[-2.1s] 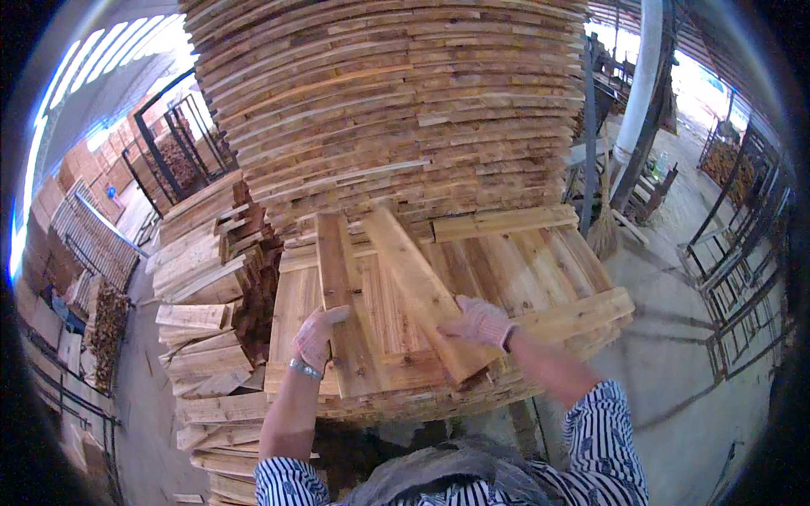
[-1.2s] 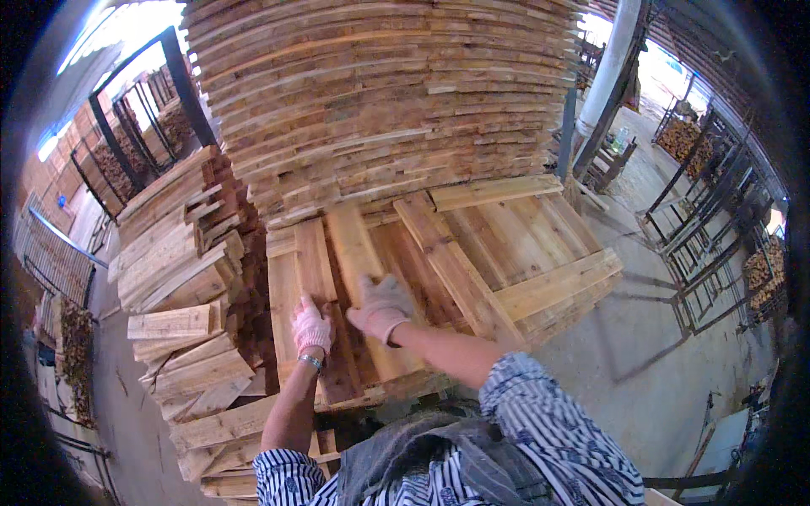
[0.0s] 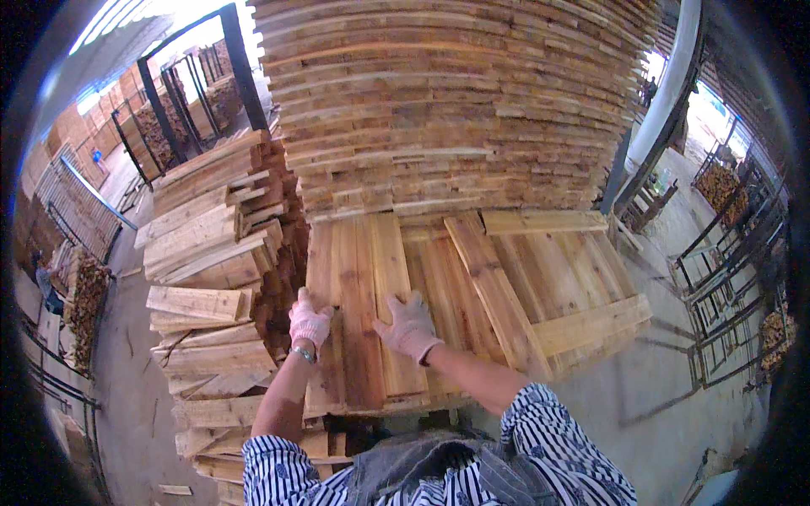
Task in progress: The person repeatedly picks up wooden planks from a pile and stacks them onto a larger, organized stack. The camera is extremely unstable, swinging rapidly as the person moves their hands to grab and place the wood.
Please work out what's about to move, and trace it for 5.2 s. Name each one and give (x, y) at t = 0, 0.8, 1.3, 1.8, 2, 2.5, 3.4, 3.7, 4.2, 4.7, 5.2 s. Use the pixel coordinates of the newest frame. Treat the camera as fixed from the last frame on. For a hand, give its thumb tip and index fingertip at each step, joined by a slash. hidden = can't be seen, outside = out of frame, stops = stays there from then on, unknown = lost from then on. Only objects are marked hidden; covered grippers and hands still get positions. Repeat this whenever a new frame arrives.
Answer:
knotty tan wooden plank: (497, 297) (428, 303) (446, 293) stops
wide tan wooden plank: hidden hidden hidden (221, 379) (221, 379) (211, 359) (227, 408) (243, 442) (258, 472) (255, 468) (273, 497)
reddish knotty wooden plank: hidden hidden hidden (249, 423) (249, 423) (239, 411) (219, 437) (227, 444) (242, 455) (239, 455) (253, 480)
left hand: (329, 312)/(305, 291) (324, 312)/(308, 303) (334, 308)/(321, 301) (424, 395)/(398, 377) (379, 446)/(360, 438) (256, 410)/(265, 415) (257, 420)/(262, 420) (268, 453)/(270, 445) (279, 477)/(282, 470) (269, 474)/(268, 469) outside/(288, 502)
right hand: (378, 324)/(392, 296) (409, 304)/(422, 283) (428, 296)/(440, 264) (429, 288)/(437, 259) (418, 307)/(421, 271) (258, 328)/(290, 306) (244, 404)/(239, 370) (248, 433)/(245, 401) (264, 458)/(259, 431) (247, 429)/(256, 410) (278, 477)/(283, 477)

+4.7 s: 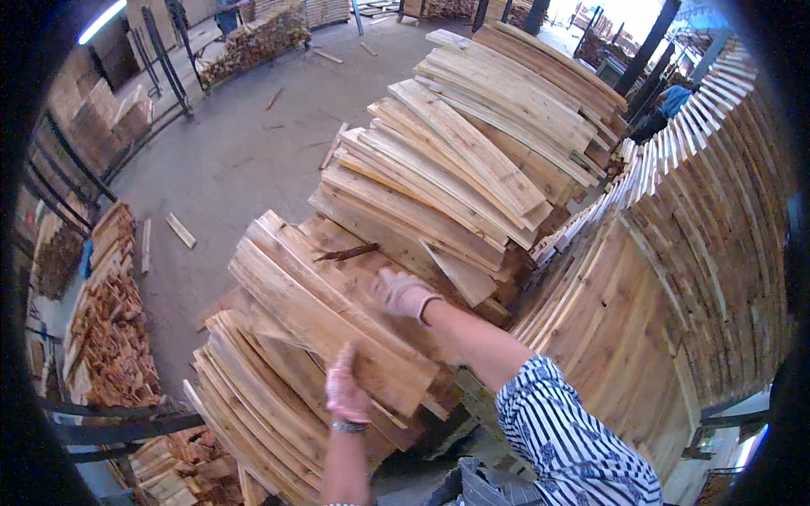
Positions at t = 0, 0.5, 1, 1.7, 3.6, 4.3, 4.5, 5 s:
wide tan wooden plank: (332, 326) (325, 372) (350, 378) (587, 194) (608, 332) (601, 328) stops
reddish knotty wooden plank: (348, 310) (344, 351) (387, 353) (615, 189) (633, 388) (613, 363) stops
light knotty wooden plank: hidden (366, 331) (412, 317) (638, 207) (663, 433) (663, 438) (670, 436) (651, 401)
left hand: (346, 348)/(341, 338) (332, 399)/(329, 386) (379, 440)/(349, 400) (548, 243)/(549, 220) (605, 348)/(603, 306) (598, 347)/(595, 311) stops
right hand: (370, 288)/(390, 278) (364, 365)/(356, 362) (422, 399)/(422, 338) (584, 307)/(632, 261) (634, 389)/(647, 380) (646, 435)/(671, 420) (655, 425)/(676, 408) (636, 371)/(650, 366)

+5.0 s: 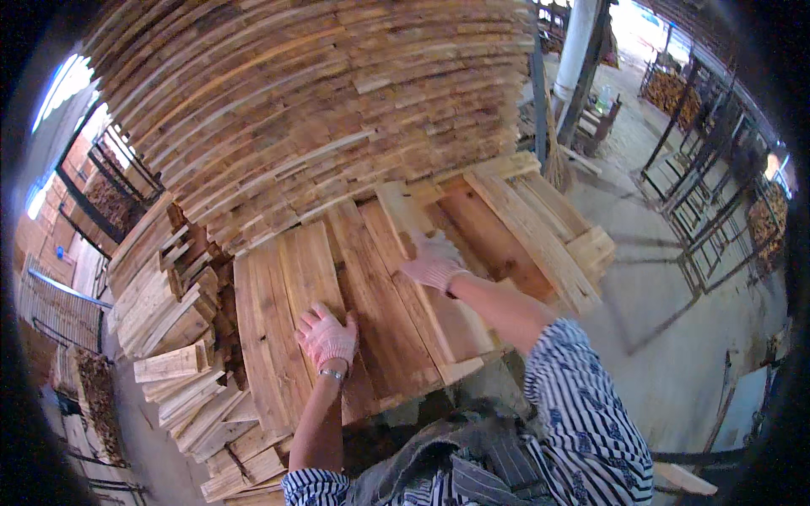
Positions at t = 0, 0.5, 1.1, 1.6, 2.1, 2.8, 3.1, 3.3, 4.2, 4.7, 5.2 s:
wide tan wooden plank: (321, 316) (323, 317) (322, 314) (320, 313) (345, 310) (345, 310) (345, 310) (345, 310) hidden hidden hidden
light knotty wooden plank: (433, 272) (457, 267) (457, 267) (457, 267) (457, 267) (457, 267) (457, 267) (457, 267) hidden hidden hidden
orange-brown wooden plank: (529, 247) (529, 247) (472, 252) (486, 253) (486, 253) (486, 253) (486, 253) (486, 253) hidden hidden hidden
light tan wooden plank: (539, 240) (539, 240) (480, 250) (497, 245) (492, 243) (526, 234) (529, 230) (529, 230) hidden hidden hidden
left hand: (350, 316)/(313, 307) (347, 318)/(308, 306) (343, 320)/(306, 308) (340, 321)/(305, 307) (455, 303)/(435, 263) (452, 377)/(434, 338) (451, 376)/(436, 336) (451, 375)/(434, 338) (450, 428)/(419, 415) (327, 487)/(338, 496) (317, 479)/(327, 485)
right hand: (404, 267)/(418, 234) (465, 247)/(472, 217) (456, 250)/(460, 226) (475, 240)/(483, 220) (483, 232)/(486, 212) (503, 264)/(502, 236) (491, 340)/(477, 312) (493, 341)/(484, 309) (485, 420)/(482, 411) (372, 467)/(327, 457) (367, 470)/(324, 455)

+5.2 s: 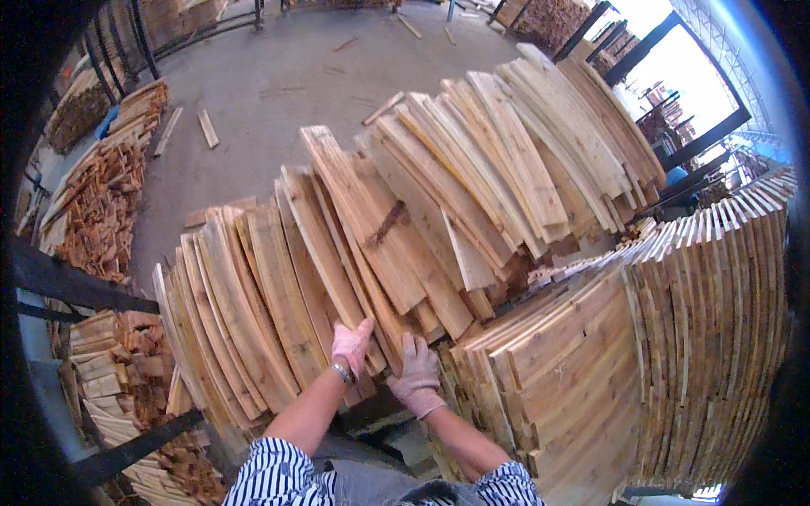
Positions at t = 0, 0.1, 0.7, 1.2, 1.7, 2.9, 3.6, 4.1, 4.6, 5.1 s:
thick yellowish wooden plank: (327, 259) (328, 261) (328, 310) (314, 344) (271, 316) (641, 433) (603, 489) (602, 468) (595, 460) (605, 476)
broad knotty wooden plank: (371, 278) (374, 281) (359, 318) (353, 336) (322, 298) (631, 415) (596, 481) (595, 489) stops
pair of light wooden planks: hidden hidden (378, 309) (366, 295) (352, 278) (628, 415) (582, 489) (582, 503) outside outside
left hand: (370, 318)/(352, 319) (368, 322)/(351, 323) (347, 364)/(325, 358) (292, 381)/(302, 371) (284, 352)/(269, 347) (573, 419)/(576, 404) (594, 463)/(585, 462) (592, 442)/(579, 446) (588, 436)/(575, 437) (591, 456)/(583, 453)
right hand: (390, 381)/(409, 334) (392, 383)/(413, 335) (364, 401)/(390, 382) (365, 407)/(382, 378) (350, 322)/(382, 294) (571, 464)/(611, 431) (575, 490)/(585, 475) (572, 502)/(583, 499) outside (584, 474)/(600, 473)

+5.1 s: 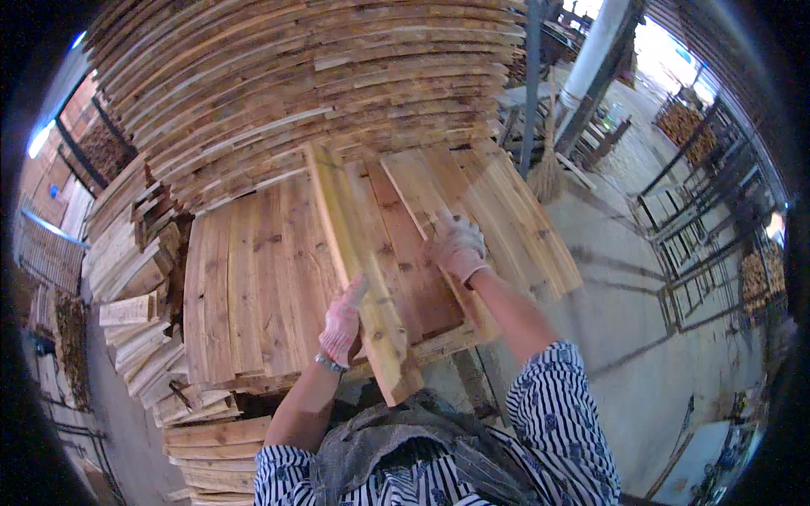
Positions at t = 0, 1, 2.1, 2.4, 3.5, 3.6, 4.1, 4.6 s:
thick yellowish wooden plank: (361, 272) (237, 414) (169, 309) (188, 307) (186, 291) (195, 297) stops
broad knotty wooden plank: (440, 240) (522, 308) (469, 239) (464, 236) (474, 243) (487, 227) (511, 200) (518, 198)
left hand: (351, 276)/(364, 273) (230, 403)/(252, 393) (193, 339)/(167, 321) (216, 310)/(180, 304) (212, 285)/(181, 275) (228, 287)/(200, 268) (261, 305)/(242, 280) (290, 309)/(266, 293)
right hand: (427, 249)/(444, 213) (533, 300)/(537, 291) (479, 265)/(479, 242) (483, 264)/(483, 238) (475, 267)/(479, 241) (488, 253)/(493, 229) (497, 214)/(502, 201) (490, 212)/(492, 191)

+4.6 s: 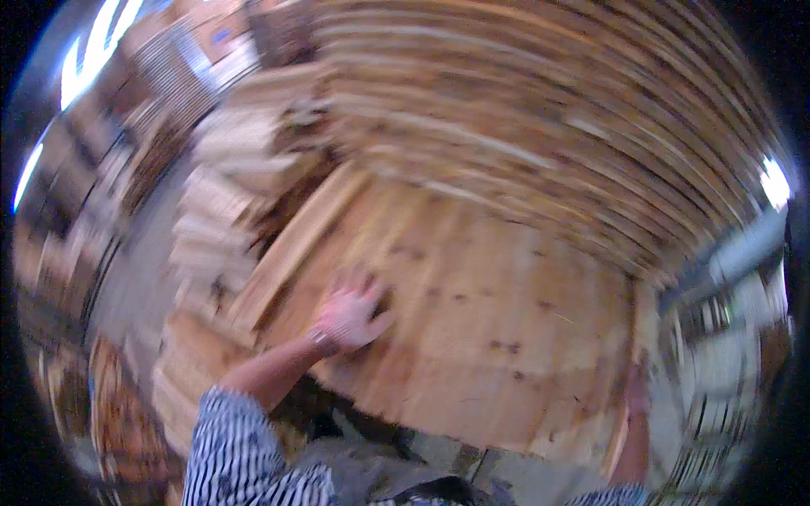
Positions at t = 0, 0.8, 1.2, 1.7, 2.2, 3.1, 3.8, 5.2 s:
broad knotty wooden plank: (637, 373) hidden hidden hidden hidden hidden hidden (624, 441)
bunch of orange wooden planks: hidden (211, 356) (208, 343) (210, 337) (211, 333) (215, 345) (205, 353) (517, 317)
pale wooden plank: hidden (220, 364) (220, 364) (220, 364) (222, 360) (220, 360) (215, 363) (313, 135)
left hand: (387, 315)/(375, 281) (279, 418)/(277, 406) (253, 379)/(259, 384) (246, 370)/(250, 371) (236, 375)/(237, 389) (232, 363)/(230, 364) (216, 362)/(225, 363) (284, 292)/(299, 208)
right hand: (607, 360)/(621, 342) (294, 428)/(286, 392) (283, 404)/(282, 359) (275, 395)/(278, 367) (272, 387)/(279, 369) (259, 396)/(264, 376) (236, 411)/(247, 386) (479, 394)/(538, 325)

